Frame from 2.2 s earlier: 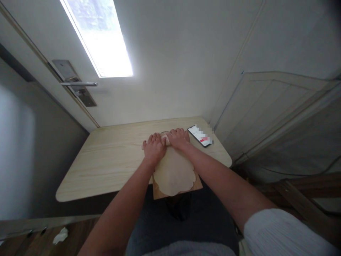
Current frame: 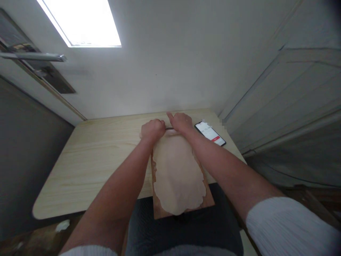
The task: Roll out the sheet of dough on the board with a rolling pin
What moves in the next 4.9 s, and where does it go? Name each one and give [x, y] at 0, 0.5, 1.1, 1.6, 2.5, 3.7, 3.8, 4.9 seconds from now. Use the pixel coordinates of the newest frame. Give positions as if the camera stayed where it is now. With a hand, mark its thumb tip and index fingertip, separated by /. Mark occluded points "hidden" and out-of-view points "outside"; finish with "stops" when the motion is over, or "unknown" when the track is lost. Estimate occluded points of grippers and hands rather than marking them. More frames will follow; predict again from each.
wooden rolling pin: [168, 132] [170, 135] [171, 149] [179, 152] [175, 141] [175, 142] [176, 144] [173, 143]
left hand: [162, 121]/[159, 127] [165, 129]/[162, 127] [169, 154]/[166, 146] [179, 158]/[173, 146] [171, 134]/[165, 133] [170, 133]/[166, 131] [171, 138]/[167, 134] [170, 139]/[163, 130]
right hand: [167, 112]/[175, 121] [170, 120]/[178, 121] [178, 143]/[182, 138] [187, 141]/[191, 138] [177, 127]/[183, 130] [180, 126]/[186, 128] [183, 130]/[187, 131] [175, 131]/[179, 129]

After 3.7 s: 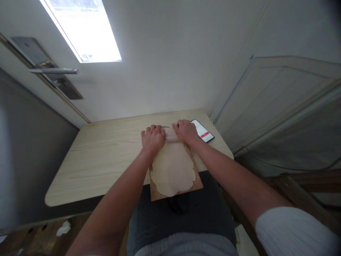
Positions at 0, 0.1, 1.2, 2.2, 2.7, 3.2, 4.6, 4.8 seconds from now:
wooden rolling pin: [169, 138] [170, 140] [167, 139] [165, 133] [165, 132] [164, 131] [165, 134] [166, 136]
left hand: [164, 130]/[161, 129] [165, 134]/[162, 131] [164, 135]/[158, 128] [161, 128]/[157, 129] [159, 125]/[157, 128] [159, 120]/[155, 127] [161, 128]/[158, 127] [162, 132]/[159, 126]
right hand: [173, 124]/[179, 126] [176, 127]/[180, 129] [168, 128]/[173, 127] [166, 120]/[174, 124] [165, 117]/[173, 124] [165, 114]/[173, 121] [169, 121]/[175, 121] [170, 125]/[176, 122]

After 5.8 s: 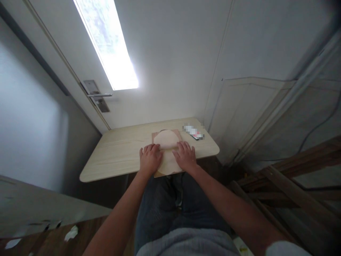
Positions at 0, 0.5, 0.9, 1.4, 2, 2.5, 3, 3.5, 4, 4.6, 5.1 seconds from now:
wooden rolling pin: [168, 146] [169, 153] [168, 149] [168, 142] [166, 140] [167, 141] [168, 143] [169, 150] [171, 148] [171, 127] [170, 125]
left hand: [161, 152]/[159, 145] [162, 156]/[162, 152] [167, 150]/[164, 141] [165, 138]/[163, 134] [163, 132]/[162, 130] [164, 133]/[162, 131] [166, 139]/[163, 133] [167, 153]/[165, 146] [165, 151]/[167, 146] [159, 136]/[155, 137] [163, 131]/[163, 134]
right hand: [174, 150]/[177, 143] [179, 146]/[179, 146] [175, 142]/[178, 139] [170, 132]/[174, 129] [167, 127]/[173, 126] [167, 128]/[173, 128] [170, 134]/[174, 130] [174, 149]/[178, 140] [176, 151]/[177, 148] [173, 132]/[176, 134] [171, 133]/[174, 133]

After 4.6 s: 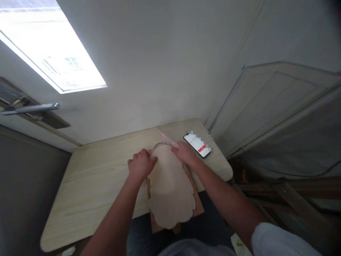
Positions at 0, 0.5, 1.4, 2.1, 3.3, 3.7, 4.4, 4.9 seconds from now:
wooden rolling pin: [170, 141] [169, 139] [160, 128] [165, 150] [167, 151] [169, 154] [171, 160] [173, 168]
sheet of dough: [169, 186] [172, 187] [164, 165] [165, 169] stops
left hand: [155, 158]/[149, 158] [161, 156]/[160, 158] [151, 139]/[149, 141] [144, 141]/[143, 137] [160, 146]/[160, 140] [163, 150]/[162, 143] [166, 163]/[164, 151] [170, 175]/[165, 161]
right hand: [173, 149]/[177, 149] [171, 152]/[174, 149] [164, 141]/[166, 139] [177, 152]/[173, 146] [173, 142]/[174, 138] [173, 147]/[175, 140] [177, 163]/[179, 148] [180, 164]/[181, 157]

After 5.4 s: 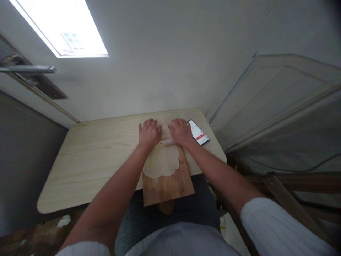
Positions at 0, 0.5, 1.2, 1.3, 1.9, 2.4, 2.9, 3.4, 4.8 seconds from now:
wooden rolling pin: [166, 142] [167, 143] [169, 148] [169, 149] [171, 155] [173, 167] [172, 173] [169, 157] [172, 159]
left hand: [160, 126]/[158, 122] [163, 128]/[161, 123] [165, 139]/[164, 129] [165, 140]/[165, 130] [169, 152]/[168, 141] [173, 178]/[172, 162] [175, 194]/[174, 175] [168, 157]/[166, 144] [171, 167]/[169, 154]
right hand: [169, 125]/[172, 122] [169, 126]/[172, 122] [172, 137]/[175, 127] [173, 139]/[175, 129] [176, 152]/[177, 141] [181, 177]/[184, 159] [185, 192]/[188, 173] [174, 154]/[175, 141] [177, 164]/[178, 149]

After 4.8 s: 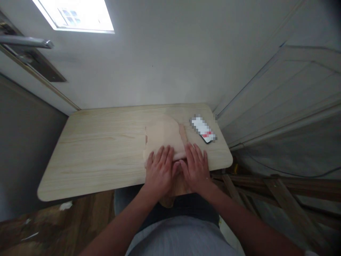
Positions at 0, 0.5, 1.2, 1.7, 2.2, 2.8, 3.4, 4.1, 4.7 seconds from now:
wooden rolling pin: [177, 156] [166, 148] [157, 137] [157, 139] [156, 150] [156, 159] [172, 155] [176, 148] [175, 142]
left hand: [176, 163]/[175, 150] [157, 155]/[158, 148] [151, 122]/[149, 118] [153, 127]/[151, 118] [152, 145]/[153, 135] [150, 167]/[153, 155] [163, 161]/[165, 154] [166, 145]/[165, 133] [166, 132]/[164, 123]
right hand: [182, 161]/[184, 146] [178, 155]/[179, 151] [161, 122]/[165, 116] [160, 126]/[166, 117] [159, 146]/[164, 133] [159, 174]/[163, 154] [185, 159]/[186, 152] [186, 147]/[192, 137] [187, 134]/[186, 133]

